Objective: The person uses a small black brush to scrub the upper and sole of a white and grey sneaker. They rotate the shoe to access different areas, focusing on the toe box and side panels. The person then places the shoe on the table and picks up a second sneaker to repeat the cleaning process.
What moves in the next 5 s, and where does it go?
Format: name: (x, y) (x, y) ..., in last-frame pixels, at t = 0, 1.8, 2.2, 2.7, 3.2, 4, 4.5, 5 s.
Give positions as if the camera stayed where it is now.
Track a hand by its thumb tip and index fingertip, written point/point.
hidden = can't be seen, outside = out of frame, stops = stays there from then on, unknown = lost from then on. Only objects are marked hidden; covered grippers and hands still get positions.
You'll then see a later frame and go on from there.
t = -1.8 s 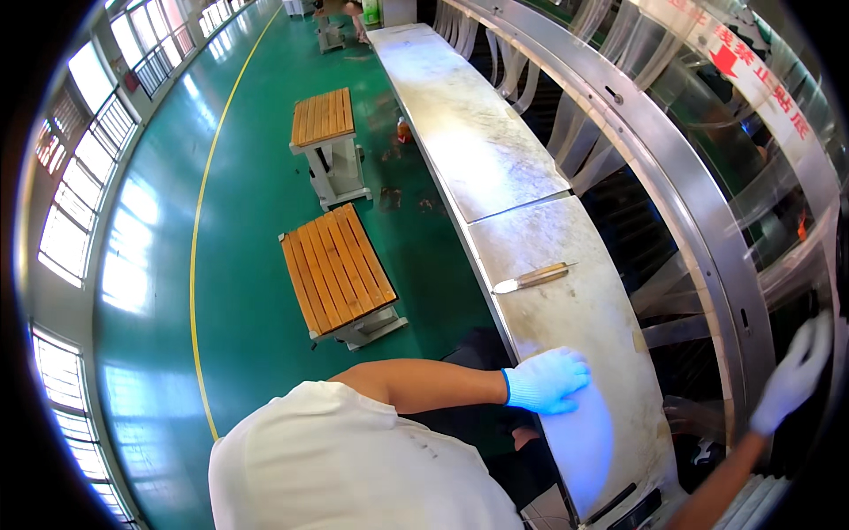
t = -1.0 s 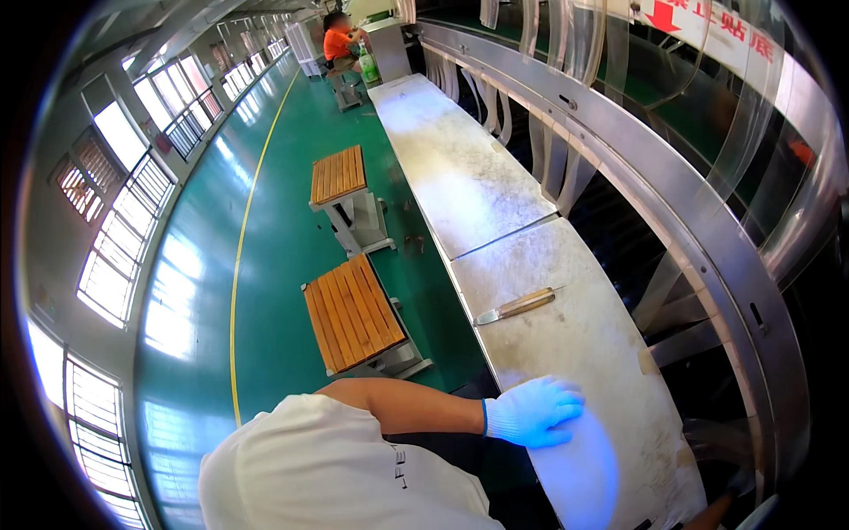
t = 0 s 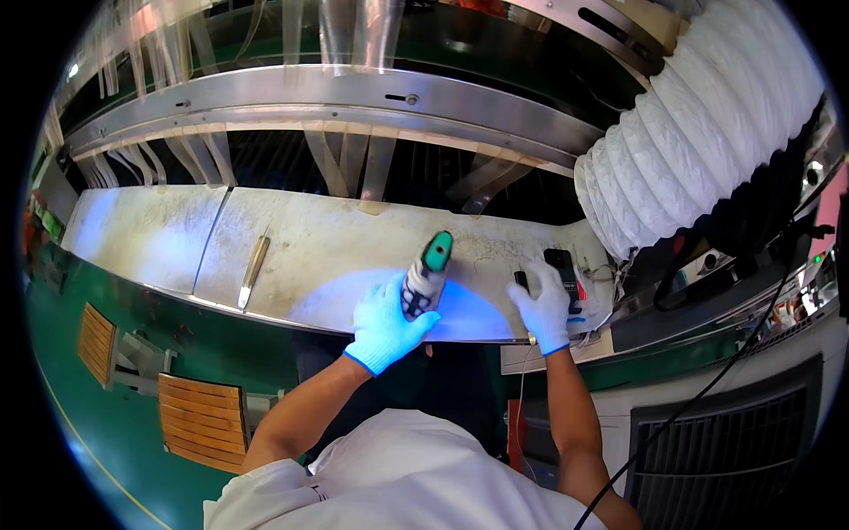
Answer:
white and grey sneaker upper on a green last: (426, 276) (415, 284) (400, 303) (412, 290) (446, 302) (445, 319) stops
black shoe sole with pinkish tread: hidden (463, 284) (459, 301) (453, 299) (469, 356) (471, 372) (475, 366) (461, 370)
left hand: (430, 321)/(403, 275) (423, 309)/(401, 257) (416, 337)/(382, 284) (403, 333)/(420, 316) (453, 335)/(449, 322) (466, 378)/(438, 371) (471, 376)/(445, 369) (458, 383)/(440, 339)
right hand: (509, 287)/(525, 265) (492, 320)/(514, 293) (446, 364)/(456, 350) (457, 346)/(464, 330) (485, 345)/(495, 321) (460, 376)/(479, 364) (465, 372)/(486, 364) (449, 371)/(499, 334)

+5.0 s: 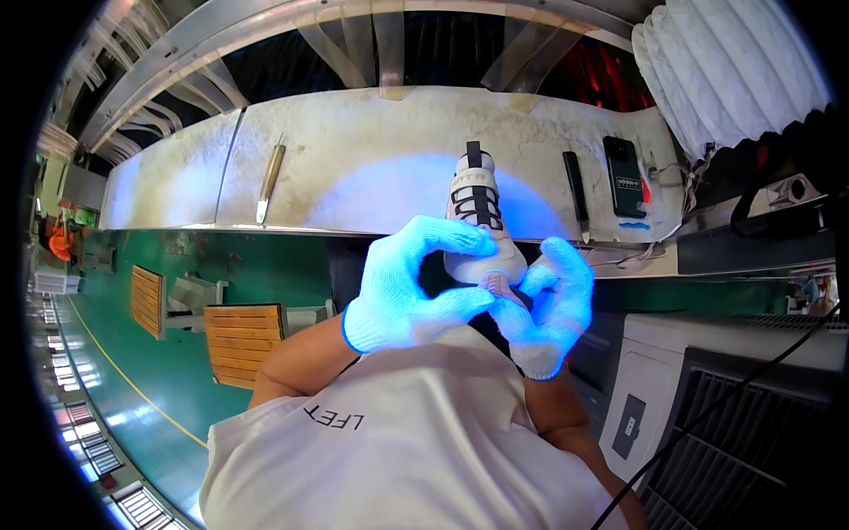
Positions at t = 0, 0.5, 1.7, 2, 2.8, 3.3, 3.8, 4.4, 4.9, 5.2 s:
white and grey sneaker upper on a green last: (478, 217) (468, 215) (459, 195) (449, 203) (439, 187) (435, 183) (435, 181) (421, 175) (428, 178) (438, 176)
black shoe sole with pinkish tread: (495, 285) (484, 301) (435, 256) (437, 260) (419, 242) (414, 229) (411, 228) (402, 222) (399, 214) (408, 210)
left hand: (489, 303)/(468, 245) (461, 295)/(476, 258) (443, 274)/(430, 222) (434, 267)/(423, 212) (408, 244)/(406, 193) (412, 241)/(404, 188) (401, 237)/(402, 184) (408, 205)/(393, 164) (396, 241)/(412, 159) (400, 224)/(428, 167)
right hand: (481, 284)/(546, 241) (442, 307)/(487, 248) (399, 262)/(455, 212) (414, 271)/(468, 227) (399, 259)/(440, 218) (399, 242)/(444, 190) (411, 241)/(458, 197) (396, 233)/(440, 184) (406, 234)/(454, 180) (415, 235)/(462, 179)

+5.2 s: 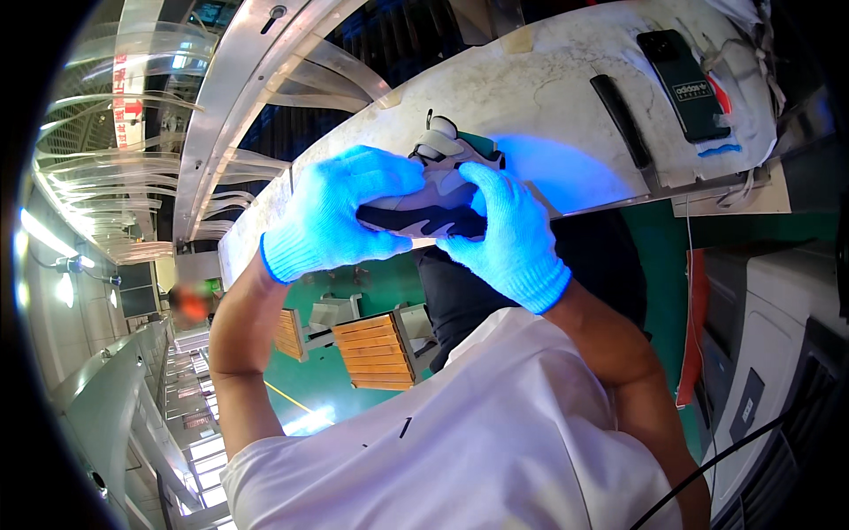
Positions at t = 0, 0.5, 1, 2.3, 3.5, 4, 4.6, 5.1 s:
white and grey sneaker upper on a green last: (435, 180) (432, 175) (434, 165) (492, 219) (463, 265) (442, 260) (496, 232) (529, 237)
black shoe sole with pinkish tread: (428, 221) (421, 218) (408, 217) (507, 268) (468, 306) (426, 276) (515, 331) (553, 333)
left hand: (405, 249)/(413, 180) (396, 234)/(409, 161) (452, 207)/(422, 200) (533, 291)/(505, 256) (509, 327)/(473, 271) (442, 360)/(430, 346) (516, 336)/(498, 295) (570, 348)/(544, 310)
right hand: (446, 243)/(467, 170) (442, 234)/(461, 171) (431, 231)/(446, 170) (457, 303)/(490, 199) (430, 352)/(448, 268) (454, 375)/(428, 297) (506, 369)/(531, 288) (558, 349)/(573, 312)

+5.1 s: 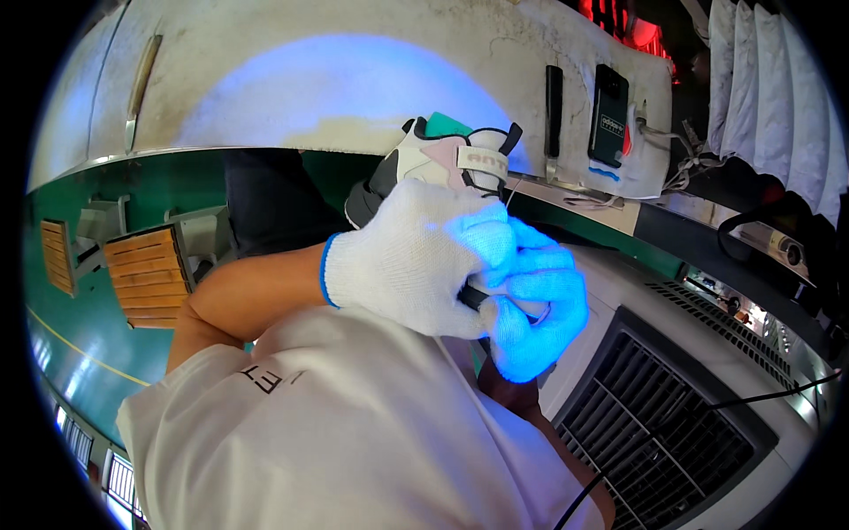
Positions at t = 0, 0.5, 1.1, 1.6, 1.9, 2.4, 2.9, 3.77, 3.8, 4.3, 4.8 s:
white and grey sneaker upper on a green last: (454, 183) (460, 180) (439, 166) (442, 184) (446, 175) (433, 111) (452, 114) (447, 117) (448, 114) (456, 115) (450, 110)
black shoe sole with pinkish tread: (470, 294) (470, 287) (460, 290) (433, 252) (445, 266) (475, 197) (449, 168) (447, 171) (448, 169) (456, 168) (413, 157)
left hand: (485, 309)/(467, 270) (488, 309)/(474, 263) (480, 309)/(462, 254) (432, 270)/(401, 213) (444, 275)/(430, 239) (462, 199)/(507, 128) (418, 180)/(448, 123) (412, 179)/(423, 146) (412, 179)/(423, 144) (435, 179)/(428, 125) (461, 139)/(509, 84)
right hand: (470, 310)/(501, 277) (509, 291)/(505, 287) (439, 340)/(500, 233) (418, 314)/(486, 222) (434, 315)/(444, 304) (458, 214)/(489, 158) (460, 199)/(504, 139) (451, 193)/(505, 131) (451, 194)/(507, 131) (468, 192)/(501, 115) (489, 126)/(499, 106)

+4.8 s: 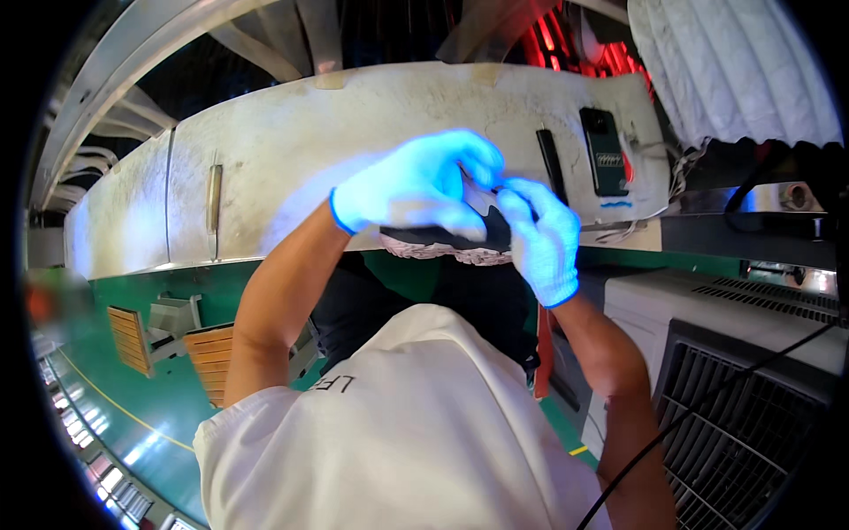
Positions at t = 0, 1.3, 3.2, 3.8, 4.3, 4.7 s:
white and grey sneaker upper on a green last: (467, 199) (506, 179) (568, 208) (549, 254) (505, 251) (483, 238)
black shoe sole with pinkish tread: (448, 241) (557, 179) (598, 201) (592, 241) (554, 260) (530, 280)
left hand: (475, 222)/(499, 170) (491, 217)/(490, 137) (528, 217)/(525, 186) (557, 288)/(556, 245) (530, 325)/(537, 289) (502, 275)/(474, 138)
right hand: (502, 201)/(508, 182) (562, 256)/(570, 107) (630, 205)/(584, 112) (598, 278)/(602, 158) (564, 309)/(557, 217) (534, 301)/(557, 193)

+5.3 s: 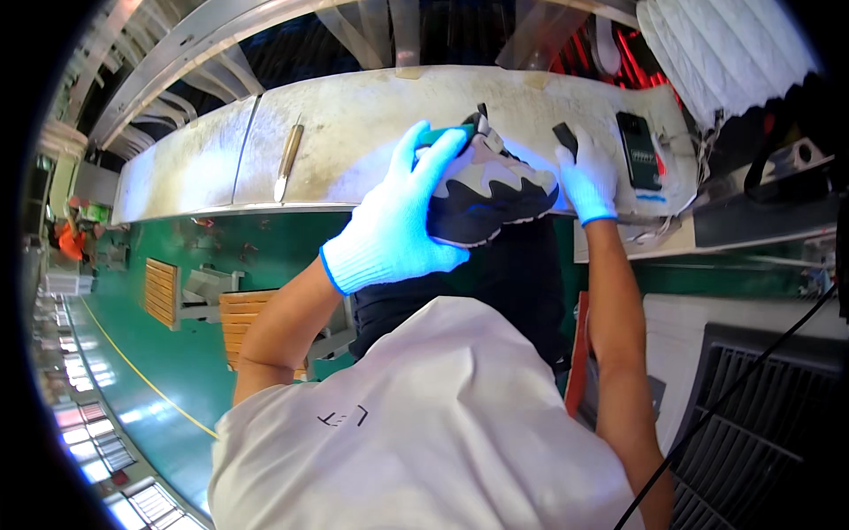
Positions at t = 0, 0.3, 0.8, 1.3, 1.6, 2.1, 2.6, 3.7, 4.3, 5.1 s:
white and grey sneaker upper on a green last: (480, 167) (491, 162) (483, 150) (484, 150) (475, 152) (465, 156) (470, 156) (461, 161) stops
black shoe sole with pinkish tread: (491, 212) (492, 204) (487, 198) (482, 200) (474, 203) (467, 209) (476, 200) (470, 208) (475, 208) (479, 199)
black-handled scraper knife: (570, 148) (581, 154) (565, 135) (557, 151) (540, 147) (530, 156) (539, 141) (513, 146) (517, 157) (512, 145)
left hand: (455, 247)/(460, 132) (458, 237)/(470, 119) (472, 224)/(477, 113) (470, 220)/(487, 119) (467, 223)/(475, 123) (469, 228)/(460, 129) (461, 220)/(455, 119) (471, 226)/(462, 125) (460, 220)/(461, 125) (466, 204)/(451, 130)
right hand: (558, 151)/(579, 129) (591, 107)/(578, 119) (586, 106)/(531, 128) (610, 133)/(567, 151) (601, 123)/(548, 144) (567, 97)/(527, 131) (555, 101)/(527, 139) (530, 120)/(505, 155) (513, 116)/(499, 139) (508, 99)/(502, 126)

